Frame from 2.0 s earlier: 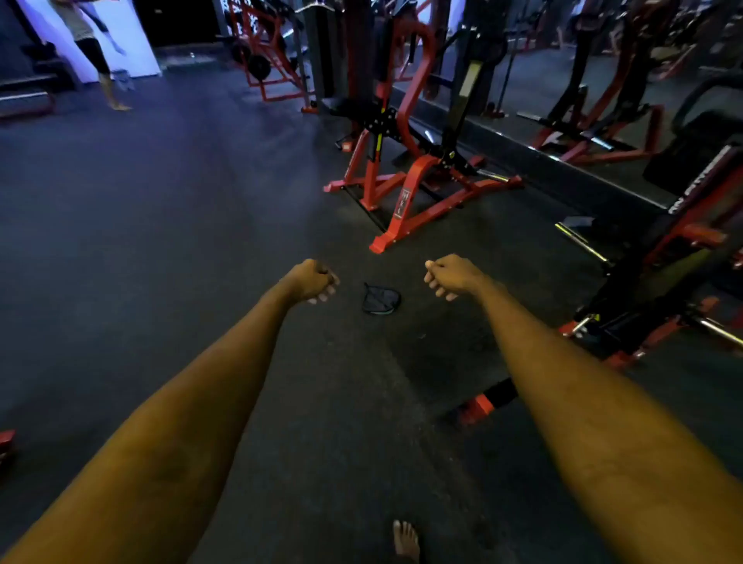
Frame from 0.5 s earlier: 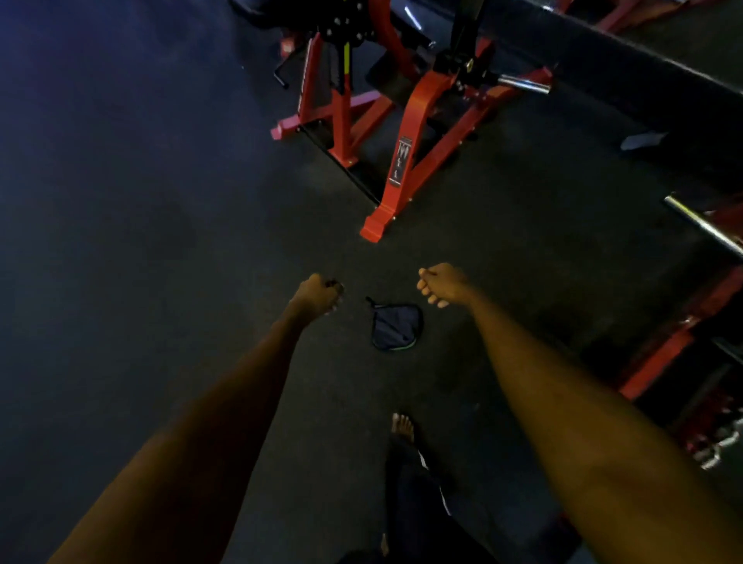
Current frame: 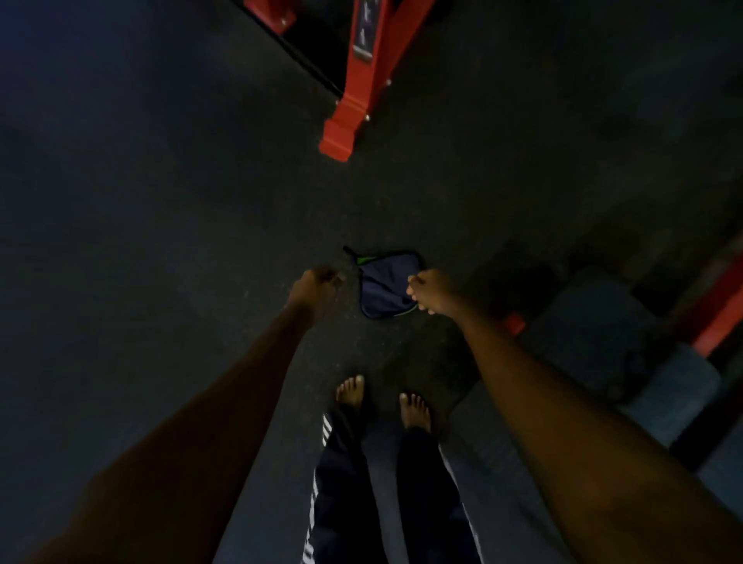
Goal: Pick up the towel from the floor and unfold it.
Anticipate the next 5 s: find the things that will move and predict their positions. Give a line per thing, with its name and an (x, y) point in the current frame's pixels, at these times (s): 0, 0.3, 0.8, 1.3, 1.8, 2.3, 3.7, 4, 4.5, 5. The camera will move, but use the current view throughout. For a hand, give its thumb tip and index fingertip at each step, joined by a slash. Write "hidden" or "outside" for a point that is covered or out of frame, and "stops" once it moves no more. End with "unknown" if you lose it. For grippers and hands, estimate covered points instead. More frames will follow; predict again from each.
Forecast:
green and dark grey towel: (388, 284) (388, 284) (390, 284) (385, 274) (414, 208) outside hidden hidden hidden hidden
left hand: (340, 282)/(340, 287) (348, 275)/(348, 277) (365, 287)/(359, 290) (368, 262)/(362, 261) (321, 146)/(320, 149) outside unknown
right hand: (410, 282)/(410, 293) (404, 282)/(406, 289) (400, 320)/(399, 305) (398, 289)/(400, 273) (416, 131)/(416, 131) unknown

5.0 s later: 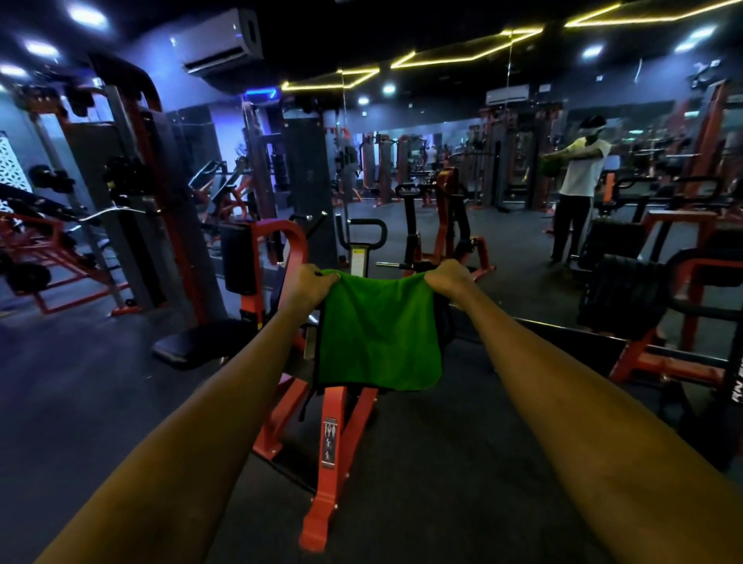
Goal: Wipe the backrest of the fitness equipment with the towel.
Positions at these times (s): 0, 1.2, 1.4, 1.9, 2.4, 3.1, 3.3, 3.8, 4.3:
green and dark grey towel: (380, 330) (380, 325) (374, 327) (370, 307) (379, 316) (347, 319) (322, 325) (249, 322) (226, 304)
left hand: (337, 275)/(325, 286) (366, 299)/(369, 281) (372, 306)/(361, 290) (348, 291)/(353, 291) (333, 283)/(344, 274) (266, 310)/(270, 306) (241, 320)/(246, 318) (178, 325)/(185, 324) (165, 307)/(177, 307)
right hand: (425, 281)/(433, 285) (369, 290)/(373, 268) (368, 290)/(379, 284) (363, 275)/(376, 291) (370, 308)/(376, 297) (339, 310)/(342, 287) (312, 316)/(313, 292) (243, 312)/(248, 290) (222, 294)/(225, 283)

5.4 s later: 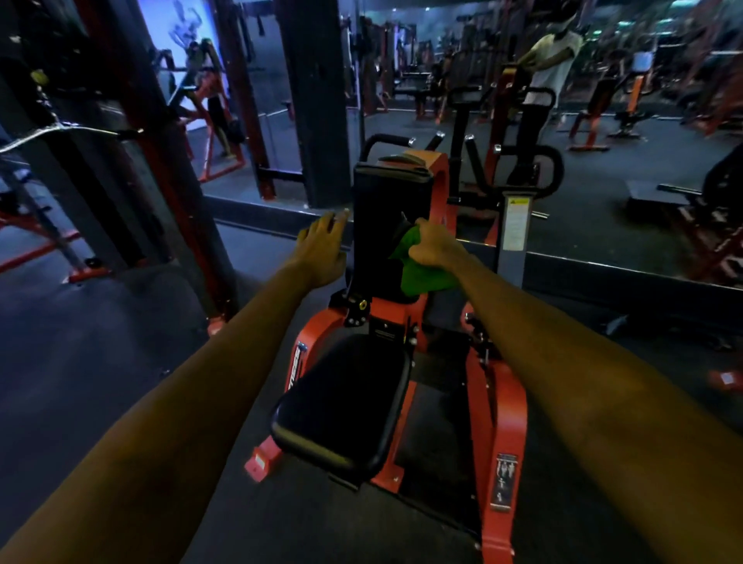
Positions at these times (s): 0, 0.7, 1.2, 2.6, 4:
green and dark grey towel: (420, 265) (418, 251) (420, 193) (410, 190) (416, 194)
left hand: (341, 254)/(340, 211) (370, 199)/(376, 170) (369, 192)/(379, 164) (377, 183)/(382, 162) (383, 181)/(386, 162)
right hand: (415, 252)/(418, 230) (414, 236)/(420, 221) (403, 195)/(424, 160) (394, 195)/(421, 172) (401, 198)/(431, 178)

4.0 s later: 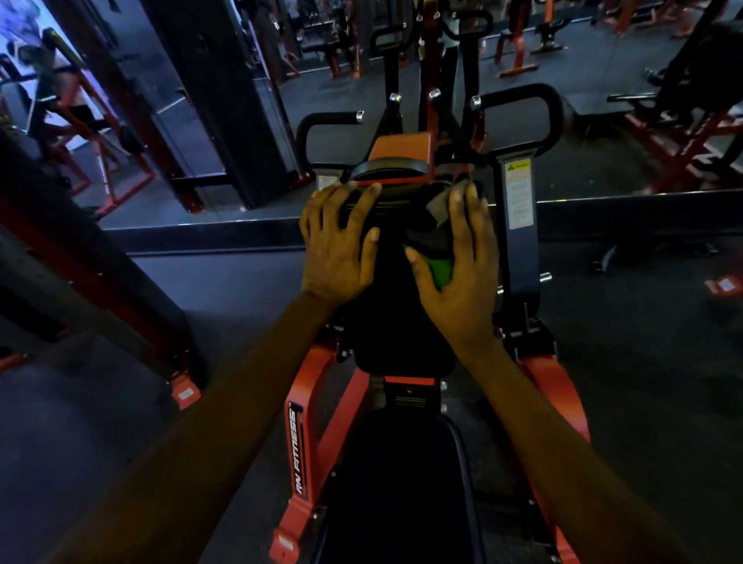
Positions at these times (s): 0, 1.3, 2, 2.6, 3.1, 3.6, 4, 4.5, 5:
green and dark grey towel: (441, 233) (452, 264) (449, 279) (445, 278) (419, 284) (410, 295) (377, 312) (377, 307) (373, 315)
left hand: (373, 220)/(366, 183) (394, 236)/(392, 189) (393, 237)/(389, 191) (398, 412)/(408, 378) (400, 453)/(400, 421) stops
right hand: (415, 245)/(460, 198) (432, 271)/(474, 231) (427, 280)/(469, 241) (426, 286)/(453, 243) (379, 304)/(371, 267) (392, 323)/(349, 292) (370, 331)/(325, 321) (370, 335)/(334, 321) (360, 346)/(339, 339)

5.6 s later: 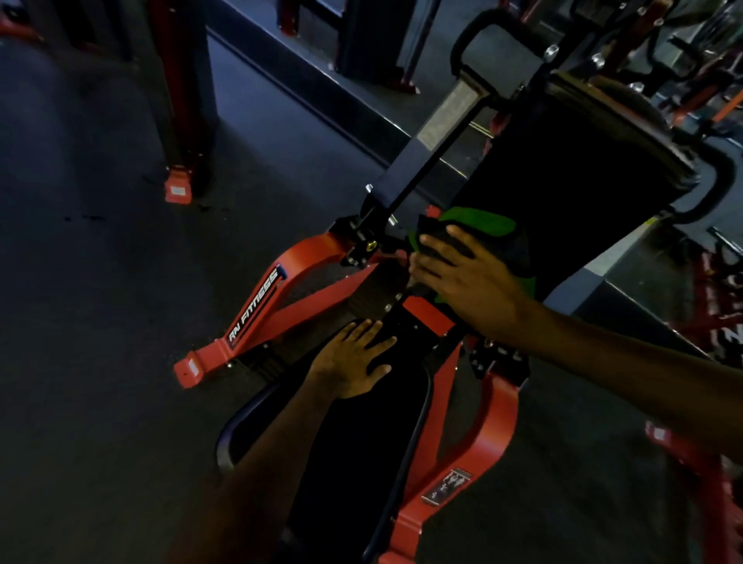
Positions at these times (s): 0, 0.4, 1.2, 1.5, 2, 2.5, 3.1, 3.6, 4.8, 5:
green and dark grey towel: (474, 254) (447, 253) (475, 218) (468, 219) (454, 233) (466, 222) (515, 172) (538, 166) (614, 141) (578, 128)
left hand: (387, 365)/(393, 334) (388, 364)/(392, 334) (392, 370)/(390, 340) (393, 367)/(391, 336) (392, 369)/(388, 343) (393, 367)/(388, 338) (392, 367)/(390, 338) (393, 366)/(389, 338) (398, 363)/(390, 339) (403, 329)/(386, 297)
right hand: (443, 277)/(431, 261) (417, 284)/(404, 264) (426, 242)/(427, 224) (427, 239)/(429, 234) (413, 258)/(422, 267) (430, 237)/(429, 237) (472, 206)/(461, 172) (495, 192)/(477, 152) (527, 181)/(553, 111) (499, 156)/(518, 87)

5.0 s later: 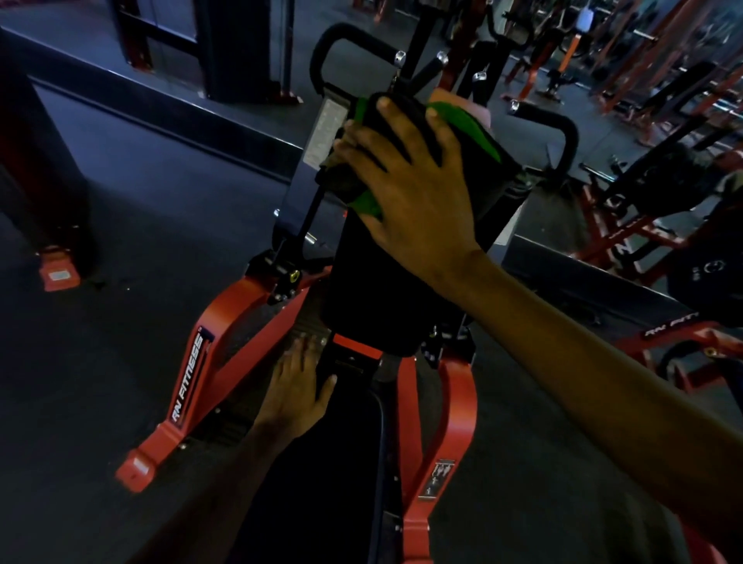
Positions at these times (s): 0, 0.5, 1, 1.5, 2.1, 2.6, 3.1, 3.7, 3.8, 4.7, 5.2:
green and dark grey towel: (420, 160) (451, 158) (498, 176) (494, 225) (475, 262) (478, 264) (472, 272) (440, 316) (430, 332) (441, 316) (377, 305)
left hand: (336, 372)/(312, 342) (372, 286)/(355, 233) (386, 243)/(376, 183) (421, 224)/(437, 161) (435, 233)/(468, 181) (435, 233)/(468, 180) (436, 233)/(471, 181) (437, 239)/(467, 182) (437, 239)/(468, 184) (325, 404)/(313, 367) (334, 430)/(323, 399)
right hand: (361, 199)/(353, 135) (390, 183)/(397, 114) (430, 179)/(456, 118) (457, 245)/(507, 208) (450, 269)/(496, 242) (458, 262)/(500, 238) (450, 276)/(492, 252) (424, 318)/(458, 299) (414, 332)/(453, 312) (412, 326)/(447, 292) (349, 328)/(323, 296)

